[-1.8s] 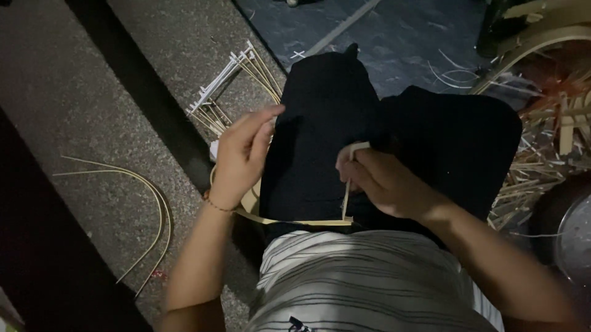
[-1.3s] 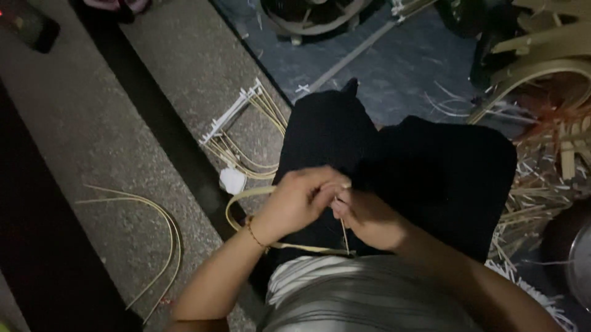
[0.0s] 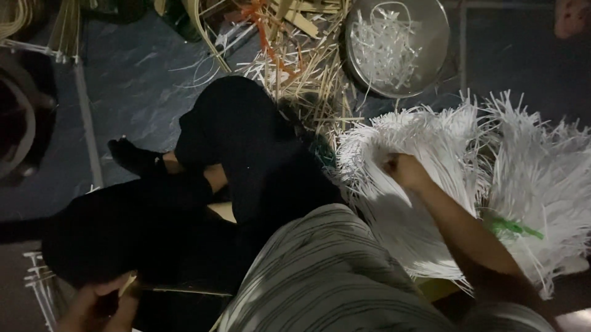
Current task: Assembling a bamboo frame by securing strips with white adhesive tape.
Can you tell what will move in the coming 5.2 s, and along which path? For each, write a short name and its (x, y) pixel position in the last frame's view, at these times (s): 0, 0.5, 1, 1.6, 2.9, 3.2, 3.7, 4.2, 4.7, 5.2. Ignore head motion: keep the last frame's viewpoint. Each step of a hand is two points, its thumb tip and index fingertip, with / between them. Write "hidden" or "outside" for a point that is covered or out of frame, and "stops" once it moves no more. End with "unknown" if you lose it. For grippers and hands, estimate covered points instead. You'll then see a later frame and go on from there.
curved bamboo strip: (127, 284) (133, 284) outside outside outside outside outside outside outside outside
short straight bamboo stick: (185, 291) (189, 289) (198, 309) (186, 316) (183, 311) (185, 310) (182, 314) stops
long white tape strip: hidden hidden (170, 218) (127, 177) (174, 220) (173, 217) (140, 230) (145, 247) (128, 228) (147, 259)
left hand: (130, 286)/(126, 282) (145, 273)/(139, 267) (164, 283)/(156, 282) (154, 297)/(147, 291) (149, 292)/(144, 279) (152, 291)/(149, 276) (156, 288)/(144, 276) (155, 292)/(147, 281) (160, 280)/(151, 280) (164, 285)/(152, 291)
right hand: (383, 165)/(385, 161) (369, 165)/(374, 166) (172, 205)/(182, 207) (146, 27)/(134, 27) (180, 269)/(165, 269) (191, 271)/(171, 273) (151, 253)/(148, 249) (192, 265)/(195, 270) (176, 268)/(177, 257) (167, 280)/(163, 272)

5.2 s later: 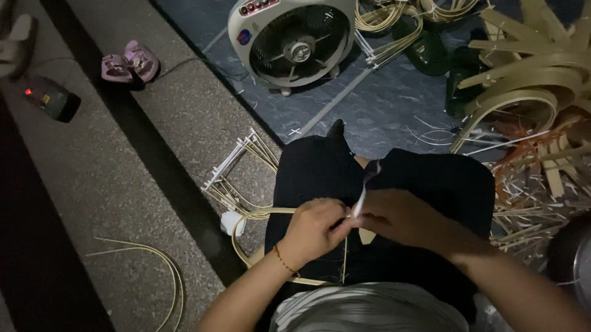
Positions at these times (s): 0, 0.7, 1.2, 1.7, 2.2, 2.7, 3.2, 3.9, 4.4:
curved bamboo strip: (234, 235) (225, 241) (228, 246) (225, 247) (228, 246) (228, 239) (249, 279) (224, 244) (227, 250)
long white tape strip: (361, 198) (347, 181) (367, 174) (351, 231) (353, 220) (343, 221) (335, 215) (425, 203) (391, 184)
left hand: (355, 223)/(345, 217) (337, 212)/(343, 209) (348, 224)/(354, 221) (337, 221)/(343, 215) (348, 228)/(351, 221) (335, 223)/(338, 217) (335, 213)/(337, 206) (338, 214)/(333, 211) (341, 221)/(328, 217)
right hand: (356, 221)/(352, 214) (351, 220)/(356, 219) (351, 217)/(360, 217) (349, 232)/(350, 239) (351, 216)/(355, 216) (328, 234)/(333, 240) (342, 231)/(330, 223) (511, 202)/(501, 197) (352, 202)/(362, 225)

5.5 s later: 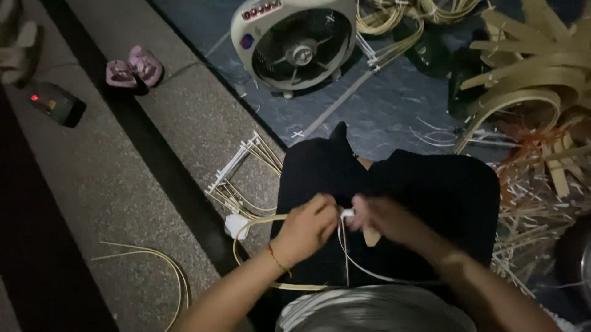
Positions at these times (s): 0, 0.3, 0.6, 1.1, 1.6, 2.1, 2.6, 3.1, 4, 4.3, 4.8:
curved bamboo strip: (235, 244) (241, 247) (224, 281) (245, 290) (255, 291) (278, 268) (265, 269) (274, 279) (270, 256) (260, 256) (266, 255)
short straight bamboo stick: (346, 253) (350, 252) (306, 193) (340, 201) (348, 199) (402, 191) (373, 232) (368, 227) (373, 248) (368, 213) (359, 223)
long white tape strip: (356, 263) (371, 184) (384, 167) (388, 192) (330, 210) (331, 193) (344, 200) (346, 198) (323, 203) (332, 178) (334, 179)
left hand: (336, 222)/(335, 215) (343, 225)/(342, 217) (292, 169)/(290, 172) (323, 198)/(327, 197) (324, 196)/(330, 192) (325, 231)/(332, 218) (329, 219)/(333, 204) (326, 210)/(329, 202) (318, 215)/(323, 209) (318, 206)/(317, 201) (326, 207)/(319, 200)
right hand: (358, 203)/(353, 221) (392, 180)/(391, 184) (523, 187)/(512, 187) (351, 218)/(349, 199) (341, 224)/(338, 225) (336, 184)/(331, 191) (357, 192)/(352, 200) (358, 199)/(355, 199) (331, 187)/(322, 189) (344, 167)/(337, 167) (350, 166)/(345, 164)

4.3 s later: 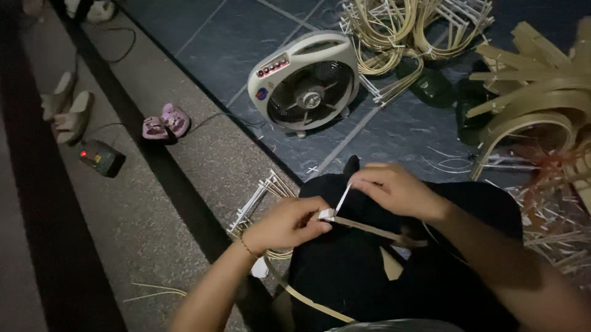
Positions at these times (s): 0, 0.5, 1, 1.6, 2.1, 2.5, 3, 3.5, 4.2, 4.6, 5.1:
curved bamboo strip: (277, 277) (283, 276) (271, 276) (263, 289) (275, 285) (275, 285) (272, 284) (272, 286) (271, 289) (278, 297) (281, 285)
short straight bamboo stick: (379, 231) (372, 242) (371, 225) (378, 255) (386, 263) (386, 262) (387, 260) (374, 247) (383, 259) (386, 232) (393, 254)
long white tape strip: (342, 200) (344, 201) (351, 185) (345, 224) (355, 220) (347, 232) (351, 219) (350, 220) (356, 227) (344, 234) (361, 228)
left hand: (330, 227)/(329, 222) (338, 227)/(331, 222) (329, 211)/(329, 211) (337, 230)/(339, 230) (342, 242)/(339, 238) (343, 235)/(335, 232) (341, 235)/(336, 233) (335, 230)/(332, 229) (336, 239)/(337, 239) (334, 221)/(332, 219) (349, 235)/(343, 227)
right hand: (354, 189)/(347, 189) (359, 187)/(355, 186) (373, 213)/(372, 200) (360, 213)/(353, 208) (370, 219)/(359, 224) (352, 243)/(344, 249) (366, 209)/(359, 208) (361, 220)/(365, 223) (375, 220)/(365, 221) (352, 263)/(353, 263) (374, 229)/(372, 230)

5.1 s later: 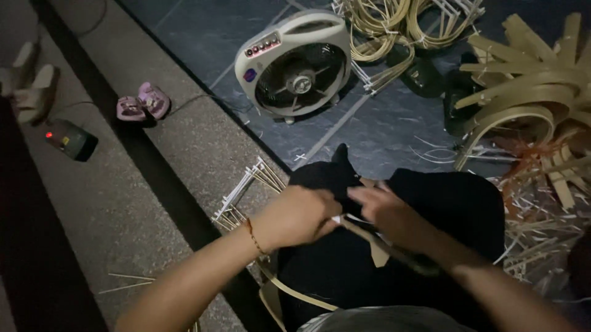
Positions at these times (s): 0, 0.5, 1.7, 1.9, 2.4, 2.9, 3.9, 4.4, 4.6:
curved bamboo strip: (268, 275) (274, 287) (255, 282) (258, 277) (262, 279) (259, 278) (259, 284) (259, 279) (264, 282)
short straight bamboo stick: (380, 243) (376, 223) (353, 212) (369, 241) (367, 235) (366, 235) (352, 222) (359, 231) (358, 241)
long white tape strip: (349, 218) (342, 231) (349, 223) (344, 226) (344, 222) (341, 222) (343, 239) (341, 248) (351, 213)
left hand: (338, 225)/(331, 216) (336, 215)/(336, 212) (334, 216)/(332, 210) (341, 227)/(341, 220) (341, 226)/(337, 222) (337, 229)/(333, 224) (328, 220)/(322, 219) (335, 229)/(327, 226) (335, 235)/(329, 231)
right hand: (361, 219)/(359, 220) (351, 256)/(345, 259) (366, 228)/(355, 229) (357, 233)/(346, 233) (361, 230)/(349, 224) (357, 233)/(350, 232) (359, 255)/(351, 248) (357, 264)/(345, 259) (361, 229)/(359, 228)

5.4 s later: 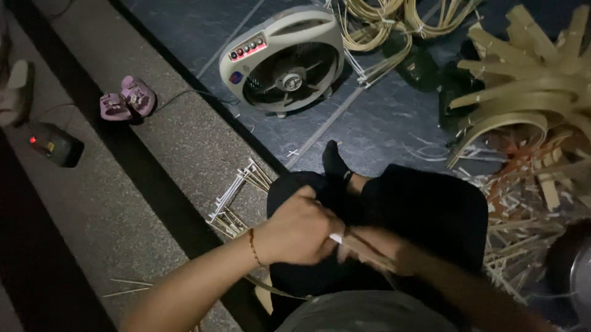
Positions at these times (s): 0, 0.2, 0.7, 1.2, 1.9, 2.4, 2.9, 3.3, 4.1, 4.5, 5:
curved bamboo strip: (255, 281) (235, 241) (233, 241) (231, 245) (230, 244) (227, 244) (232, 243) (230, 246) (229, 242) (234, 243) (229, 244)
short straight bamboo stick: (356, 247) (346, 226) (346, 225) (349, 228) (343, 240) (340, 230) (350, 266) (343, 244) (340, 239) (349, 270) (346, 241)
long white tape strip: (337, 238) (347, 217) (341, 241) (340, 248) (347, 221) (346, 246) (341, 261) (342, 252) (341, 255) (348, 271) (346, 251)
left hand: (332, 238)/(325, 235) (328, 230)/(320, 227) (328, 228)/(320, 226) (327, 232)/(324, 229) (334, 242)/(329, 235) (333, 240)/(328, 232) (339, 273)/(335, 262) (338, 245)/(336, 239) (337, 244)/(334, 239) (346, 280)/(344, 264) (339, 244)/(337, 238)
right hand: (352, 241)/(345, 249) (364, 237)/(359, 241) (355, 250)/(347, 255) (358, 261)/(346, 263) (367, 233)/(364, 248) (362, 252)/(351, 260) (353, 249)/(345, 248) (349, 268)/(343, 276) (354, 272)/(349, 277) (364, 259)/(355, 260) (361, 253)/(356, 259)

